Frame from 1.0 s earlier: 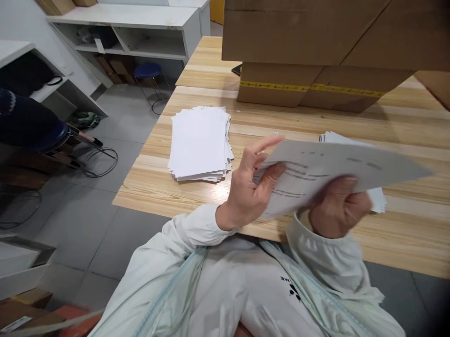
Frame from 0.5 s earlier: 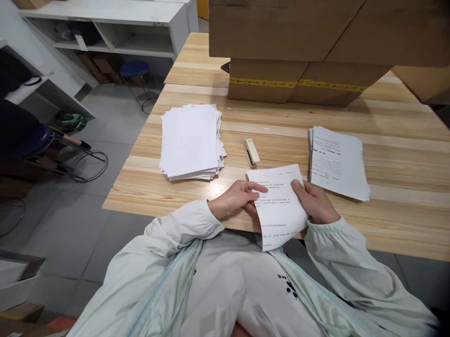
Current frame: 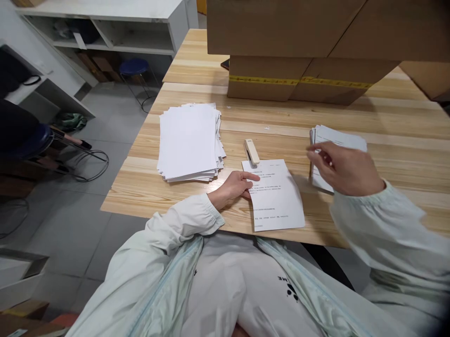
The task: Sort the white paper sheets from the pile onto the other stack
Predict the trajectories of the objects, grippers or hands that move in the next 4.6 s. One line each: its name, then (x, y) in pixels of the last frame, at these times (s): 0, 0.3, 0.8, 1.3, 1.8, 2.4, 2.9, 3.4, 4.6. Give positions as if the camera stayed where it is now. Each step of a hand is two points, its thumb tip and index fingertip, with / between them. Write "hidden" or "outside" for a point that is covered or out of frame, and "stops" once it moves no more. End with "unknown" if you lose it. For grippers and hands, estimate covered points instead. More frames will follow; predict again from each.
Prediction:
white printed paper sheets: (275, 195) (272, 201) (270, 207) (362, 145) (329, 160) stops
white blank-faced paper sheets: (188, 140) (188, 140) (188, 140) (188, 140) (188, 140) (185, 139) (180, 134) (177, 131) (177, 131)
left hand: (253, 186)/(260, 181) (252, 186)/(260, 181) (250, 194)/(257, 189) (244, 180)/(255, 172) (205, 170)/(204, 163) (192, 160)/(194, 162) (190, 136)/(191, 149) (199, 144)/(191, 147) (199, 148)/(192, 145)
right hand: (307, 155)/(302, 153) (238, 132)/(234, 132) (254, 126)/(254, 114) (372, 169)/(376, 192) (338, 162)/(338, 155) (217, 151)/(214, 155) (197, 139)/(196, 145) (192, 160)/(195, 146) (194, 152)/(193, 145)

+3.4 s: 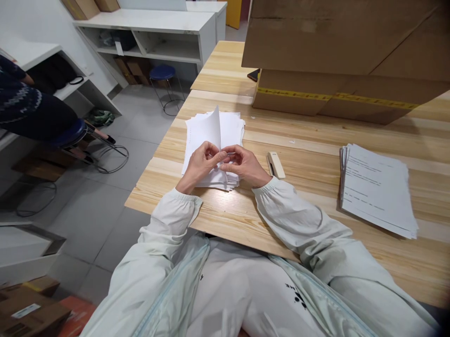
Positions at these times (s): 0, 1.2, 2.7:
white blank-faced paper sheets: (207, 139) (207, 139) (225, 124)
left hand: (227, 153)/(218, 155) (227, 157)/(218, 153) (186, 138)/(195, 136)
right hand: (219, 169)/(222, 154) (222, 161)/(220, 153) (244, 159)/(241, 152)

